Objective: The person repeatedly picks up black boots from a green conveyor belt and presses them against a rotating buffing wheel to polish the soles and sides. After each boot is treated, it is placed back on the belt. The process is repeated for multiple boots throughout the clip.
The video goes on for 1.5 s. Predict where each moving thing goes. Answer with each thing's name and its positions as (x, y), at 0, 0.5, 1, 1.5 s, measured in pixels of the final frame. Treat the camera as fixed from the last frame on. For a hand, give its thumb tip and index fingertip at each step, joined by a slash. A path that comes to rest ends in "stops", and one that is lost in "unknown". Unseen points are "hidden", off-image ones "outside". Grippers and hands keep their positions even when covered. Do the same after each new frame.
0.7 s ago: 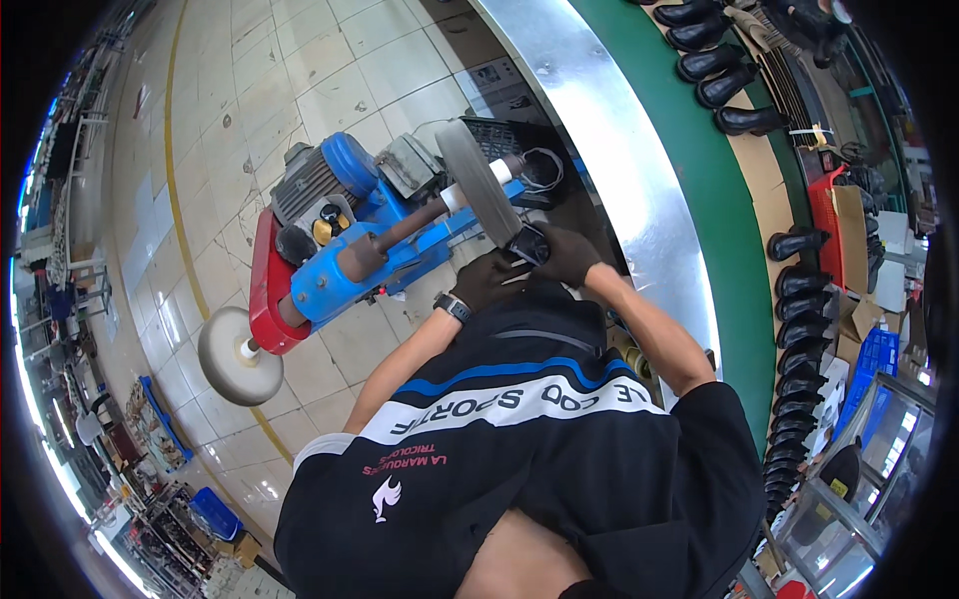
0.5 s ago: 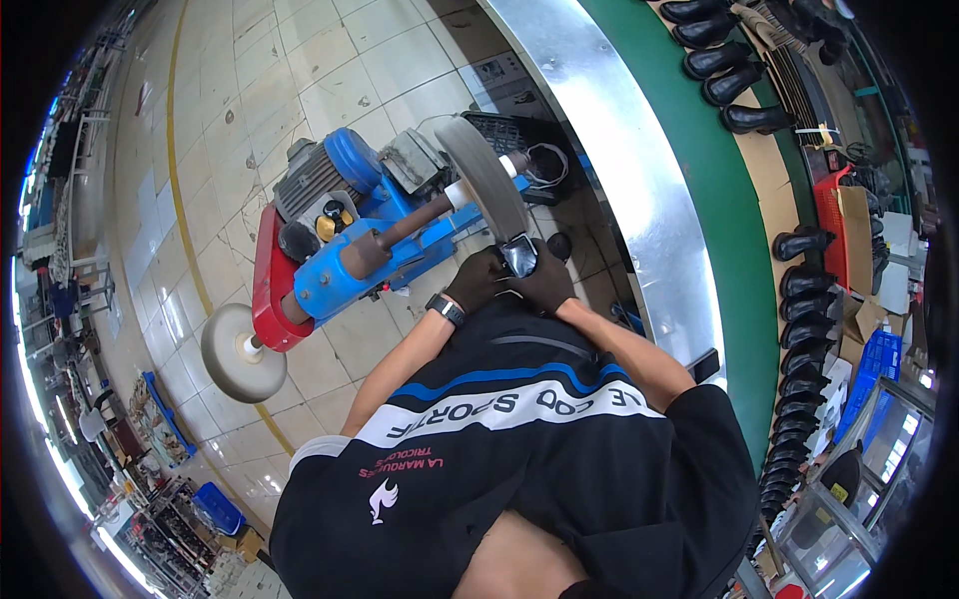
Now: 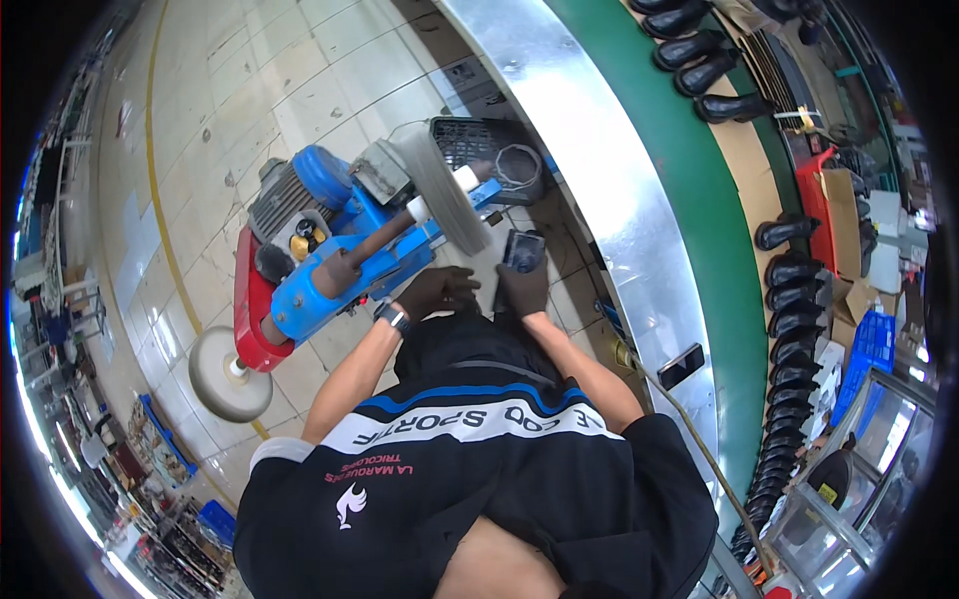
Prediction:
dark rectangular polishing wax block: (521, 258) (655, 239) (666, 261) (666, 261)
black leather ankle boot: (731, 108) (731, 108) (725, 107) (768, 133)
left hand: (462, 285)/(473, 278) (418, 342)/(425, 345) (491, 276)/(493, 267) (699, 114)/(638, 24)
right hand: (503, 267)/(534, 250) (636, 258)/(651, 231) (736, 105)/(743, 103) (807, 163)/(810, 150)

